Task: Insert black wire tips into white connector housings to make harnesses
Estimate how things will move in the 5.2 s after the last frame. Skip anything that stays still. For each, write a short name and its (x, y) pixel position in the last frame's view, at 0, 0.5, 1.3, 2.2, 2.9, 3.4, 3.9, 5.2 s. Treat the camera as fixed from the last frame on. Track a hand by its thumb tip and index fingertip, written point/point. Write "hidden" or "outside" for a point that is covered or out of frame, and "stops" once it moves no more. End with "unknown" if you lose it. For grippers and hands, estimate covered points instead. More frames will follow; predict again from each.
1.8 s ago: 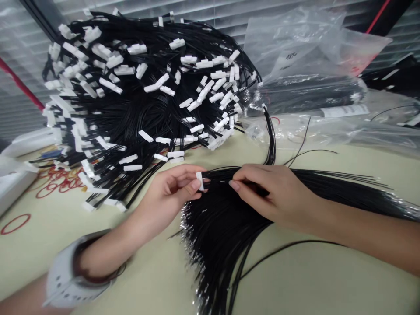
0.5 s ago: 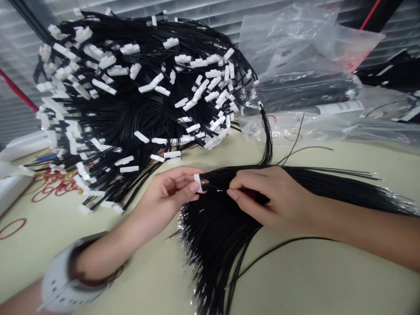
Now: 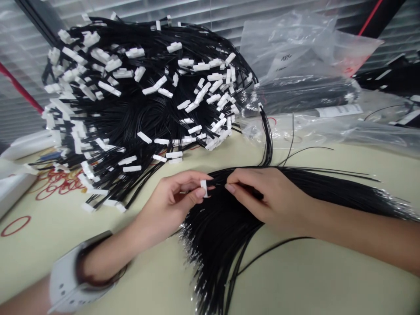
white connector housing with black wires: (204, 188) (208, 193) (202, 183) (206, 188) (205, 186) (205, 186) (206, 188) (199, 179)
left hand: (209, 190)/(215, 182) (214, 194)/(218, 187) (208, 183)/(210, 176) (211, 188)/(216, 179) (209, 187)/(215, 177) (209, 187)/(215, 179) (211, 190)/(217, 181) (207, 179)/(207, 172)
right hand: (233, 189)/(232, 193) (229, 194)/(229, 198) (234, 176)/(230, 179) (229, 192)/(225, 194) (231, 191)/(225, 190) (233, 192)/(226, 190) (233, 192)/(225, 191) (238, 208)/(230, 215)

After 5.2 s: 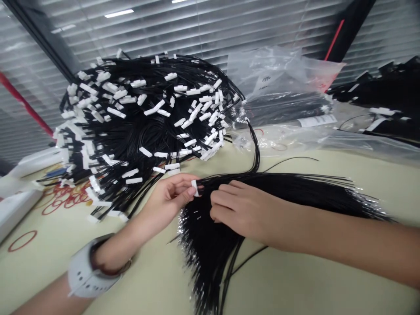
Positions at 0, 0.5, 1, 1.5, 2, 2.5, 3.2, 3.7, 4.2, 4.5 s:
white connector housing with black wires: (195, 187) (196, 190) (195, 189) (193, 188) (193, 188) (196, 192) (202, 200) (199, 196) (215, 129) (332, 39)
left hand: (202, 187)/(202, 181) (201, 190)/(202, 184) (202, 192)/(203, 182) (197, 187)/(200, 181) (199, 187)/(201, 181) (200, 193)/(205, 187) (207, 200)/(211, 192) (203, 198)/(208, 189) (256, 230)/(232, 171) (290, 231)/(260, 172)
right hand: (230, 212)/(223, 218) (226, 210)/(221, 213) (219, 191)/(222, 200) (223, 188)/(230, 196) (224, 191)/(233, 201) (223, 192)/(230, 201) (218, 199)/(221, 206) (218, 200)/(219, 203) (224, 152)/(234, 165) (303, 70)/(280, 107)

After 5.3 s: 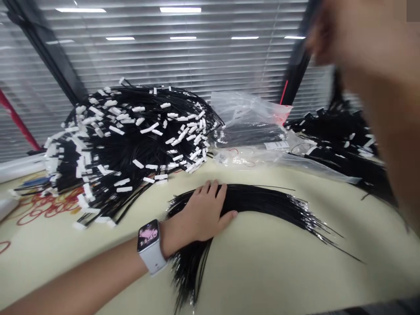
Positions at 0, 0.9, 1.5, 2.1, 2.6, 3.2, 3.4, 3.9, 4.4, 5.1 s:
left hand: (236, 210)/(226, 185) (185, 199)/(187, 194) (180, 196)/(187, 191) (180, 195)/(181, 195) (180, 195)/(180, 195) (181, 196)/(183, 194) (181, 195)/(183, 194) (181, 197)/(183, 195) (181, 198)/(183, 197) (182, 200)/(185, 199)
right hand: (305, 20)/(274, 93) (193, 198)/(189, 186) (219, 213)/(206, 225) (198, 202)/(197, 209) (194, 192)/(199, 199) (197, 192)/(198, 196) (198, 194)/(198, 197) (197, 197)/(198, 201) stops

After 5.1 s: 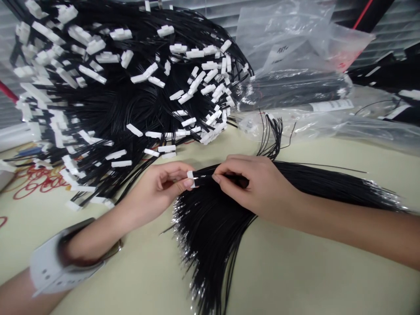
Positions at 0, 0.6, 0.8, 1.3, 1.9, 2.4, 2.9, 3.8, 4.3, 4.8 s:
right hand: (219, 178)/(219, 183) (220, 179)/(218, 184) (217, 180)/(215, 184) (218, 180)/(215, 184) (215, 176)/(212, 184) (213, 173)/(216, 183) (213, 177)/(214, 183) (210, 176)/(211, 180) (221, 231)/(223, 242) (201, 222)/(203, 230)

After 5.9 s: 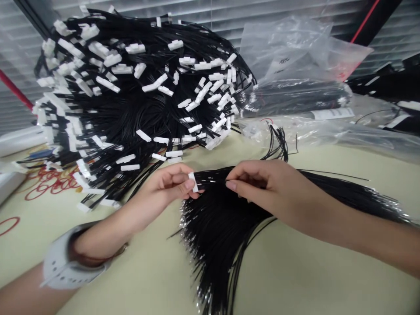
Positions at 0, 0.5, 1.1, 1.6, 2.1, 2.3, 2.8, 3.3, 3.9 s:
white connector housing with black wires: (193, 182) (194, 182) (195, 184) (197, 188) (196, 187) (196, 187) (198, 194) (199, 190) (198, 183)
left hand: (199, 181)/(198, 183) (198, 182)/(200, 180) (199, 183)/(200, 183) (203, 189)/(205, 188) (203, 185)/(202, 187) (203, 187)/(202, 188) (204, 192)/(205, 193) (208, 190)/(207, 188) (204, 183)/(203, 184)
right hand: (233, 185)/(235, 195) (231, 189)/(236, 201) (235, 189)/(238, 198) (234, 191)/(237, 200) (235, 191)/(236, 199) (236, 190)/(233, 199) (233, 192)/(228, 200) (229, 196)/(226, 200) (224, 198)/(223, 197)

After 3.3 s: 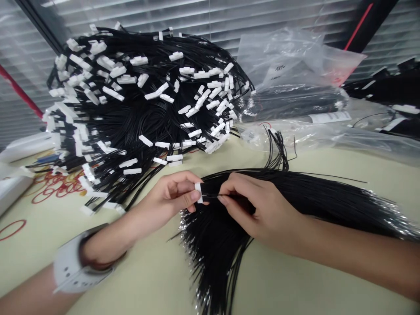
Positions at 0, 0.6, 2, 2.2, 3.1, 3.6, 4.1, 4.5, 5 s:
white connector housing with black wires: (199, 192) (198, 186) (199, 190) (199, 190) (200, 191) (204, 195) (207, 199) stops
right hand: (228, 199)/(224, 203) (223, 201)/(222, 200) (219, 196)/(217, 198) (217, 199)/(216, 203) (220, 201)/(217, 204) (221, 202)/(218, 210) (222, 202)/(224, 215) (227, 200)/(222, 209) (234, 202)/(224, 207)

